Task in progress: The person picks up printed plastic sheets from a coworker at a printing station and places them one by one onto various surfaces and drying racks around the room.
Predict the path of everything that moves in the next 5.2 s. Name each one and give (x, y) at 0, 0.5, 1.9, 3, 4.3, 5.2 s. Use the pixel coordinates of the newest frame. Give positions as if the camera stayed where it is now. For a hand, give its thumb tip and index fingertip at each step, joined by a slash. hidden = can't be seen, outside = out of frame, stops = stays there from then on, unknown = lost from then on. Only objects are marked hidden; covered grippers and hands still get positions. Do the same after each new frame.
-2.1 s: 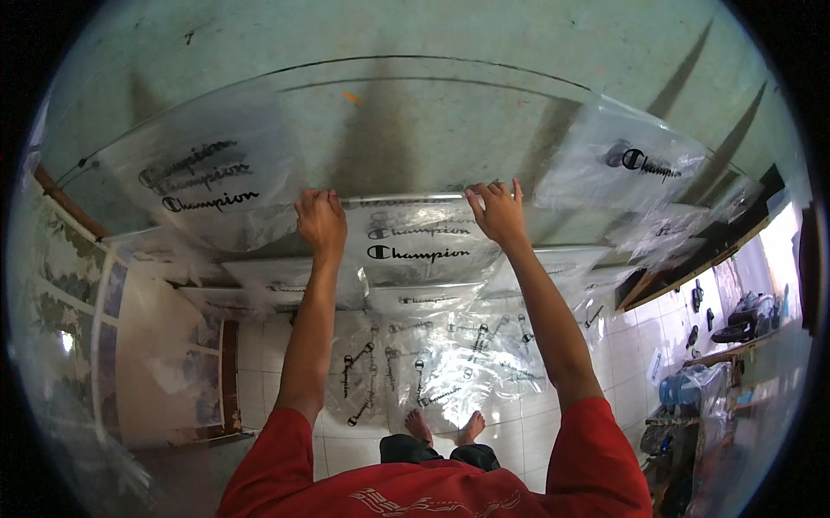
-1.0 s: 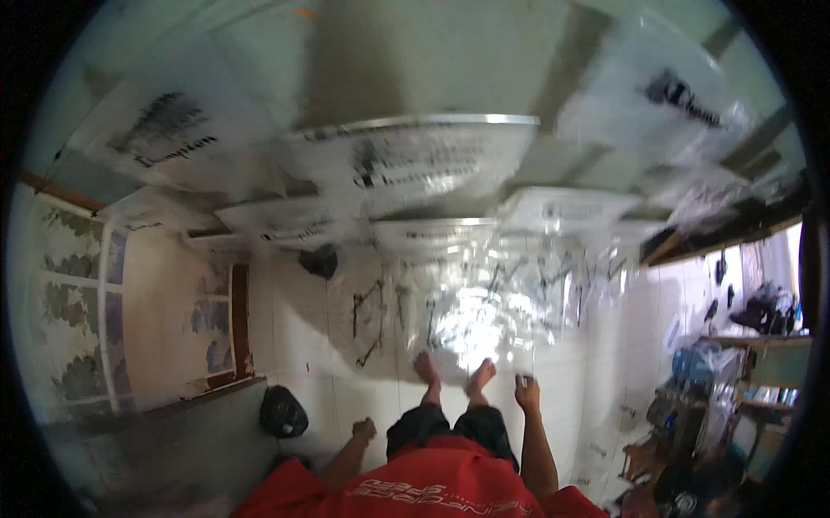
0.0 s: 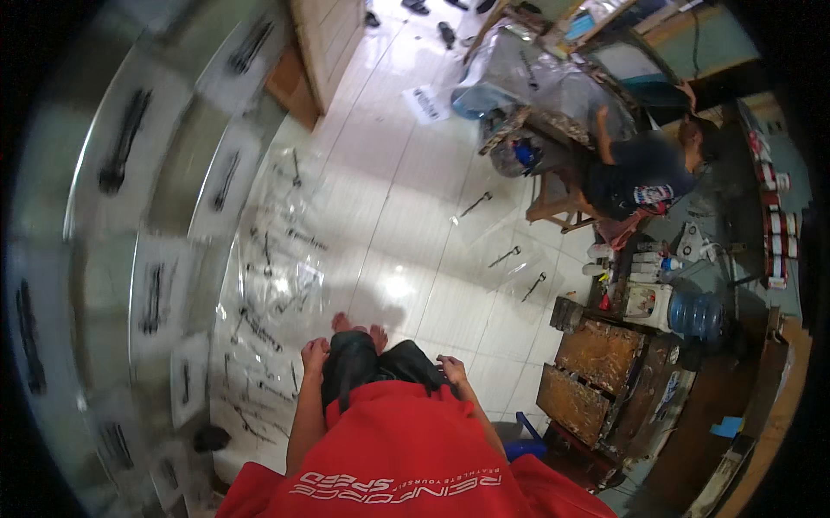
clear Champion-printed plastic sheet: (525, 71) (525, 71) (442, 68) (280, 39) (204, 29) hidden
left hand: (320, 337)/(325, 340) (390, 208)/(383, 216) (451, 23)/(453, 29) (180, 106)/(173, 122) (116, 43)/(100, 59) unknown
right hand: (439, 356)/(437, 357) (474, 290)/(469, 293) (448, 18)/(436, 19) outside outside unknown

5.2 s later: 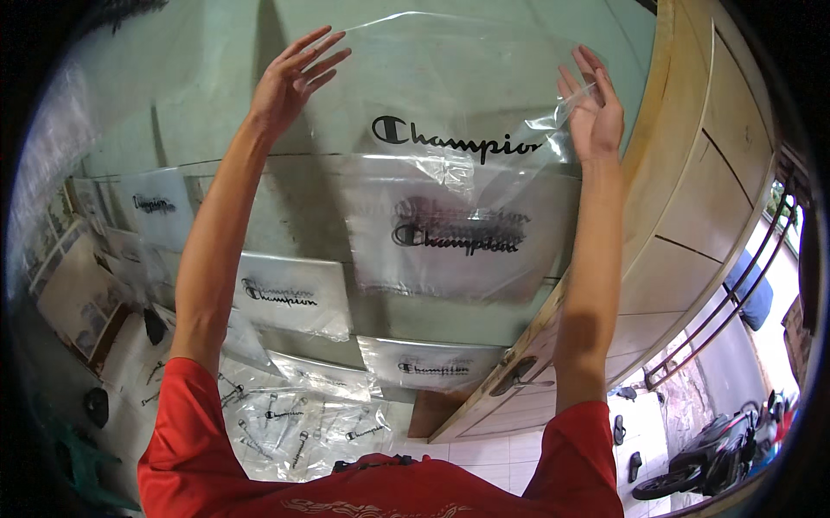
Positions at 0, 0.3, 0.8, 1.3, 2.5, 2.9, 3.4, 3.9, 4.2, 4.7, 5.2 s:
clear Champion-printed plastic sheet: (456, 137) (460, 123) (465, 129) (463, 137) (454, 173) (459, 193) (461, 220) (455, 233) (445, 232) stops
left hand: (314, 45)/(329, 30) (320, 28)/(334, 14) (343, 28)/(359, 19) (342, 39)/(360, 29) (344, 83)/(359, 83) (338, 106)/(347, 108) (353, 142)/(342, 147) (355, 156)/(351, 155) (347, 161)/(345, 157) (344, 456)/(348, 456) outside
right hand: (601, 69)/(582, 51) (608, 62)/(589, 42) (589, 68)/(573, 60) (588, 75)/(571, 65) (571, 105)/(563, 105) (571, 129)/(576, 130) (570, 159)/(572, 156) (536, 161)/(539, 167) (526, 160)/(531, 169) outside outside

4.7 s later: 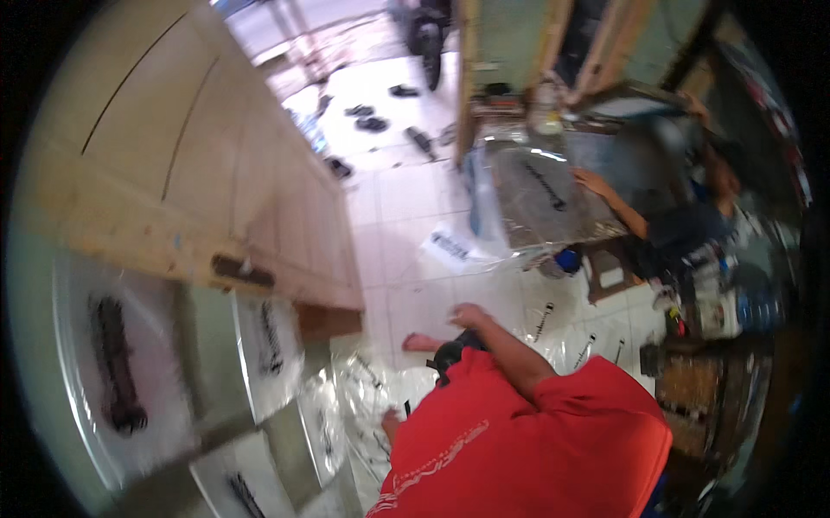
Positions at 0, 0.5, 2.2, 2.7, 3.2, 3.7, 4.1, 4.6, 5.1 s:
clear Champion-printed plastic sheet: (542, 188) (542, 188) (452, 293) (403, 362) (387, 489) outside outside outside outside
left hand: (389, 403)/(390, 398) (457, 333)/(456, 335) (466, 353)/(463, 343) (468, 482)/(462, 480) outside outside outside outside outside
right hand: (447, 323)/(452, 318) (615, 314)/(610, 311) (406, 238)/(395, 240) (335, 397)/(340, 385) outside outside outside outside outside

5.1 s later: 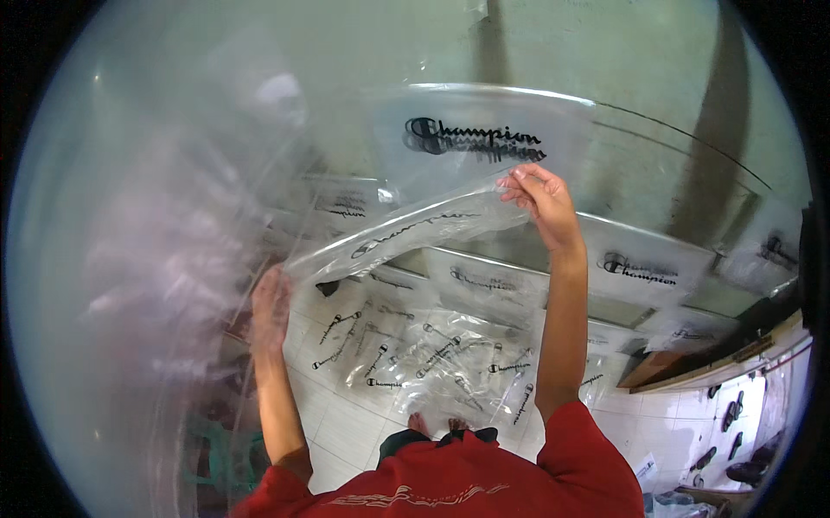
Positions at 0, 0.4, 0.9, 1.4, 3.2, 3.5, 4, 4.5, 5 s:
clear Champion-printed plastic sheet: (412, 233) (438, 231) (483, 127) (486, 96) (503, 155) (498, 164) (495, 142) (462, 123) (462, 123)
left hand: (272, 273)/(280, 270) (263, 207)/(290, 204) (286, 58)/(313, 49) (296, 29)/(317, 20) (375, 70)/(374, 75) (381, 82)/(377, 84) (369, 84)/(365, 76) (390, 372)/(385, 367) (513, 470)/(503, 470)
right hand: (519, 172)/(506, 173) (549, 147)/(522, 159) (580, 5)/(558, 6) outside (573, 75)/(587, 81) (569, 93)/(583, 93) (565, 119)/(585, 116) outside outside

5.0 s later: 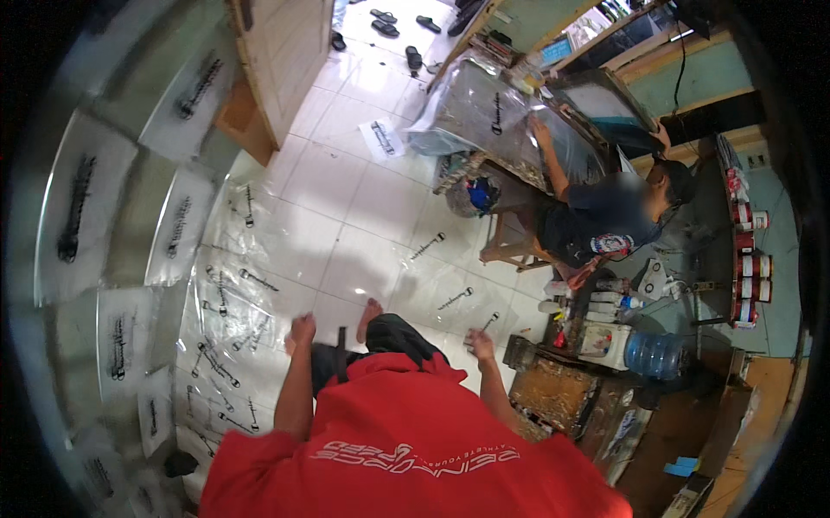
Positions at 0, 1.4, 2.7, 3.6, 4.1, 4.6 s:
clear Champion-printed plastic sheet: (493, 114) (514, 121) (225, 477) outside outside outside
left hand: (315, 312)/(317, 321) (463, 149)/(461, 156) (258, 517)/(257, 517) outside outside outside
right hand: (476, 334)/(472, 337) (536, 252)/(536, 254) (199, 319)/(182, 289) (207, 488)/(207, 487) outside unknown

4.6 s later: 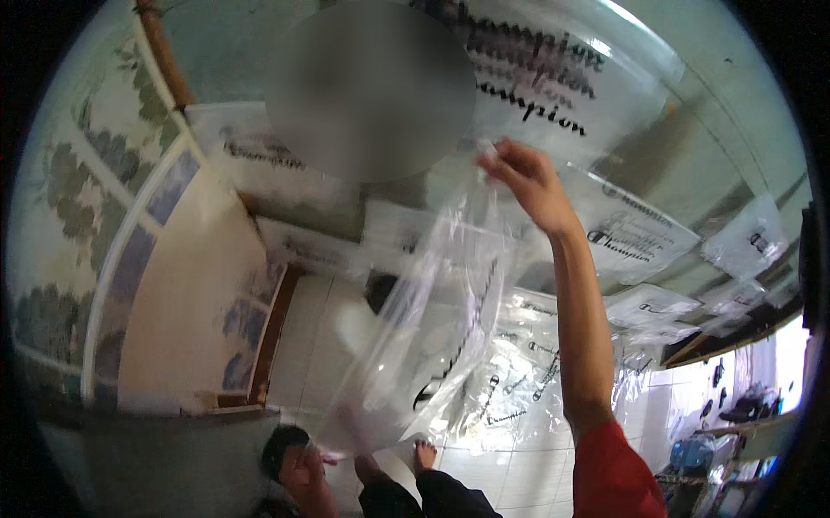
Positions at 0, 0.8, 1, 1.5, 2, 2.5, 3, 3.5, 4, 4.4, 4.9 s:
clear Champion-printed plastic sheet: (441, 330) (398, 162) (388, 173) (455, 189) (549, 5) hidden outside outside outside outside (540, 29)
left hand: (308, 450)/(306, 446) (229, 251)/(236, 257) (205, 212)/(216, 215) (271, 21)/(289, 6) unknown
right hand: (492, 168)/(490, 173) (541, 152)/(543, 147) (595, 195)/(602, 188) (719, 180)/(700, 174) unknown

